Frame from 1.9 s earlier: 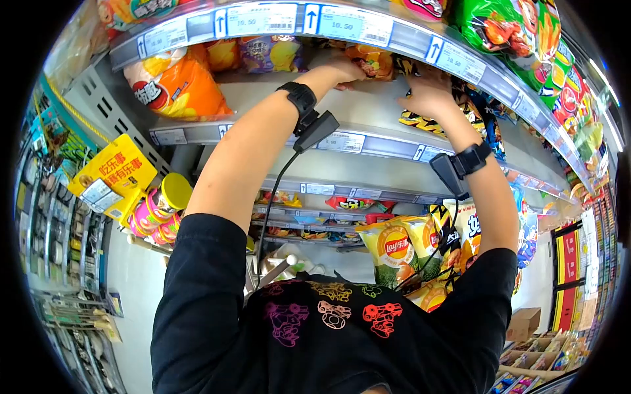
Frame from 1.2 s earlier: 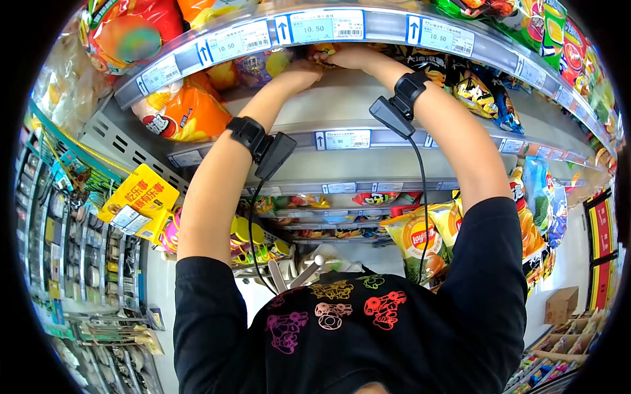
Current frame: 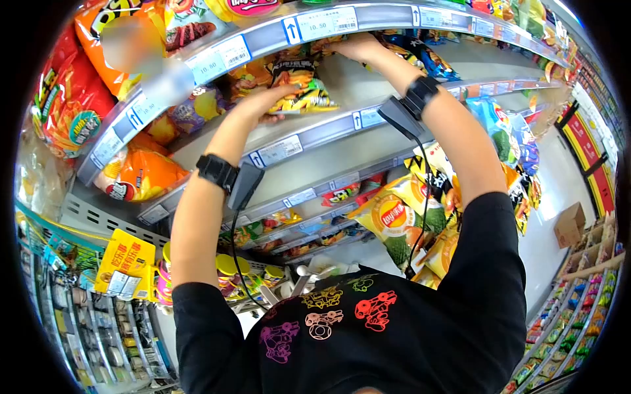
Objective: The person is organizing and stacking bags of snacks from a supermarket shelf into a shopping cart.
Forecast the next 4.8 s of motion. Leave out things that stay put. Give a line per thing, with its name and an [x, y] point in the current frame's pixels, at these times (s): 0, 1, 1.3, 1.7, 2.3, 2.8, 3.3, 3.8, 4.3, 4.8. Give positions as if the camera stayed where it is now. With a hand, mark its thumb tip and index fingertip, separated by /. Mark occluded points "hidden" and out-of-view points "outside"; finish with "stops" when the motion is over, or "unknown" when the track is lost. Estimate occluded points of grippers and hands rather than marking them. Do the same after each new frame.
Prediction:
black and yellow Lay's chip bag: [340, 44] [334, 55] [334, 57] [350, 58] [342, 130] [417, 281] [483, 305] [523, 274] [522, 138] [495, 124]
black and yellow Lay's chip bag: [301, 87] [280, 91] [266, 95] stops
left hand: [299, 87]/[293, 102] [258, 96]/[249, 93] [232, 105]/[230, 99] [209, 106]/[202, 97] [310, 178]/[285, 140] [409, 365]/[402, 294] [499, 343]/[499, 296] [538, 285]/[530, 261] [547, 172]/[535, 141] [520, 149]/[504, 127]
right hand: [324, 45]/[333, 35] [339, 39]/[352, 37] [345, 32]/[357, 37] [362, 27]/[359, 44] [350, 98]/[346, 107] [425, 362]/[455, 282] [493, 333]/[504, 292] [534, 306]/[546, 269] [551, 171]/[543, 156] [531, 143]/[527, 126]

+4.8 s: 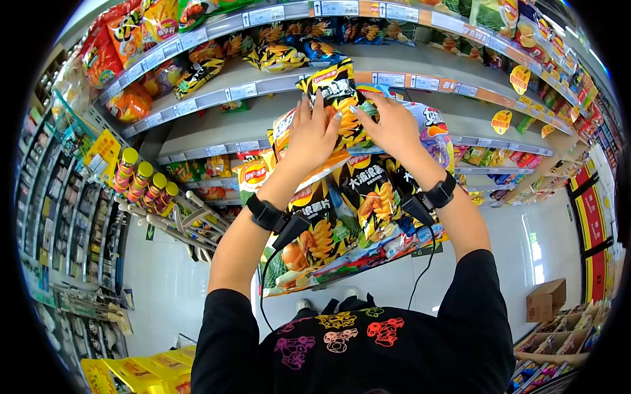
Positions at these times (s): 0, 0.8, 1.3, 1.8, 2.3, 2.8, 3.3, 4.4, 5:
black and yellow Lay's chip bag: [335, 98] [341, 103] [341, 103] [341, 103] [341, 103] [341, 103] [341, 103] [335, 115] [347, 113]
black and yellow Lay's chip bag: [199, 77] [199, 77] [197, 77] [220, 76] [189, 111] [247, 273] [413, 330] [475, 134] [417, 101]
left hand: [336, 117]/[317, 94] [133, 156]/[139, 148] [140, 118]/[139, 111] [182, 73]/[184, 82] [133, 144]/[137, 126] [200, 279]/[221, 253] [416, 342]/[430, 306] [351, 85]/[339, 76] [360, 80]/[343, 67]
right hand: [358, 112]/[371, 97] [142, 170]/[154, 162] [162, 102]/[176, 87] [185, 74]/[207, 70] [147, 129]/[162, 104] [223, 321]/[241, 298] [399, 367]/[447, 348] [498, 136]/[485, 130] [453, 93]/[458, 72]

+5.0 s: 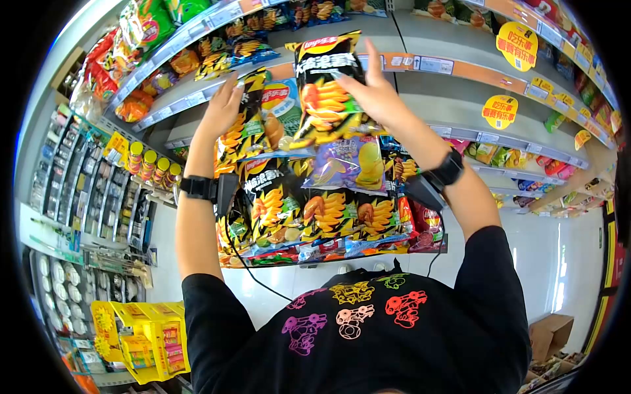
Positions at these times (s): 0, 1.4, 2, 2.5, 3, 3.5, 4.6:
black and yellow Lay's chip bag: [328, 91] [304, 107] stops
black and yellow Lay's chip bag: [214, 65] [214, 65] [214, 65] [214, 65] [214, 65] [214, 65] [190, 79]
left hand: [239, 88]/[235, 75] [250, 101]/[234, 80] [183, 263]/[168, 243] [155, 288]/[154, 279] [136, 231]/[143, 220] [116, 175]/[129, 166] [167, 85]/[159, 71]
right hand: [337, 78]/[370, 42] [270, 110]/[270, 68] [263, 281]/[265, 226] [158, 281]/[159, 258] [144, 240]/[140, 224] [142, 193]/[146, 181] [181, 77]/[197, 68]

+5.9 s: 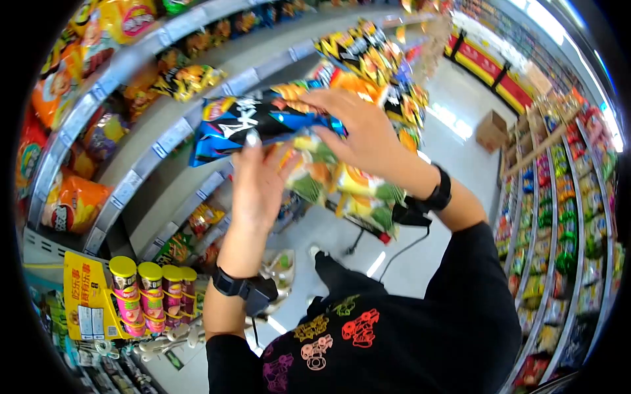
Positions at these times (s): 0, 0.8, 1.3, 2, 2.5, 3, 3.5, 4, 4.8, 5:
blue and black Lay's chip bag: [264, 123] [468, 139] [416, 65] [352, 27] [345, 37] [344, 37] [349, 39] [360, 34] [378, 31] [418, 61]
left hand: [251, 140]/[263, 124] [485, 142]/[469, 122] [449, 73]/[424, 43] [378, 11]/[353, 8] [358, 26]/[338, 17] [356, 27]/[336, 18] [360, 25]/[342, 15] [386, 42]/[360, 21] [398, 56]/[394, 17] [432, 69]/[436, 35]
right hand: [319, 129]/[308, 98] [501, 156]/[503, 127] [451, 71]/[446, 52] [381, 12]/[369, 11] [376, 25]/[360, 18] [373, 22]/[357, 16] [376, 25]/[360, 15] [390, 40]/[378, 17] [410, 30]/[408, 21] [430, 45]/[432, 42]

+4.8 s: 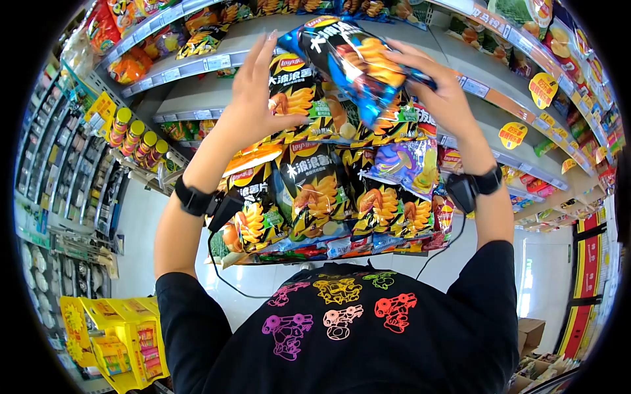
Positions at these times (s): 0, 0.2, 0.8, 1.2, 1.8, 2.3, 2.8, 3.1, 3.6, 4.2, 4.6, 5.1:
black and yellow Lay's chip bag: [201, 41] [201, 41] [201, 41] [201, 41] [201, 41] [201, 41] [201, 41] [201, 41] [201, 41] [202, 41] [191, 36] [137, 140]
blue and black Lay's chip bag: [353, 64] [366, 153] [333, 175] [330, 179] [331, 181] [337, 181] stops
left hand: [303, 114]/[278, 38] [308, 172]/[338, 99] [318, 208]/[326, 153] [326, 214]/[325, 157] [311, 232]/[304, 178] [257, 280]/[221, 234] [178, 285]/[157, 247] [119, 232]/[116, 209] [91, 174]/[106, 168] [166, 60]/[166, 47] [170, 52]/[175, 38] [118, 156]/[122, 145]
right hand: [405, 85]/[387, 58] [428, 143]/[400, 131] [375, 191]/[349, 156] [357, 212]/[343, 162] [350, 221]/[355, 163] [322, 288]/[348, 239] [252, 302]/[262, 268] [162, 259]/[165, 238] [115, 139]/[118, 129] [194, 38]/[219, 35] [181, 37]/[196, 36] [121, 172]/[126, 164]

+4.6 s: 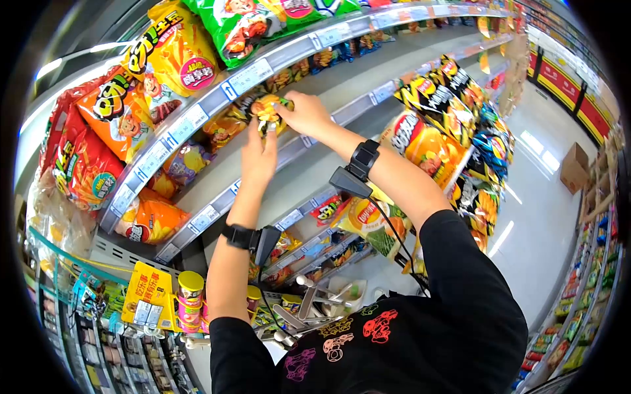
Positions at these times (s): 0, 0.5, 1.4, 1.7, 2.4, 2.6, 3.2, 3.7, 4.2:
black and yellow Lay's chip bag: [269, 111] [359, 238] [588, 242] [570, 151] [458, 70] [455, 77] stops
left hand: [271, 130]/[254, 117] [338, 289]/[333, 268] [584, 265]/[587, 226] [575, 177]/[569, 144] [489, 83]/[478, 67] [483, 86]/[473, 70] [482, 91]/[469, 73] [502, 87]/[493, 68] [529, 116]/[518, 100]
right hand: [275, 107]/[287, 105] [390, 285]/[395, 265] [588, 250]/[590, 237] [578, 162]/[580, 134] [475, 71]/[464, 53] [473, 79]/[463, 61] [479, 78]/[469, 59] [495, 74]/[486, 55] [531, 88]/[514, 74]

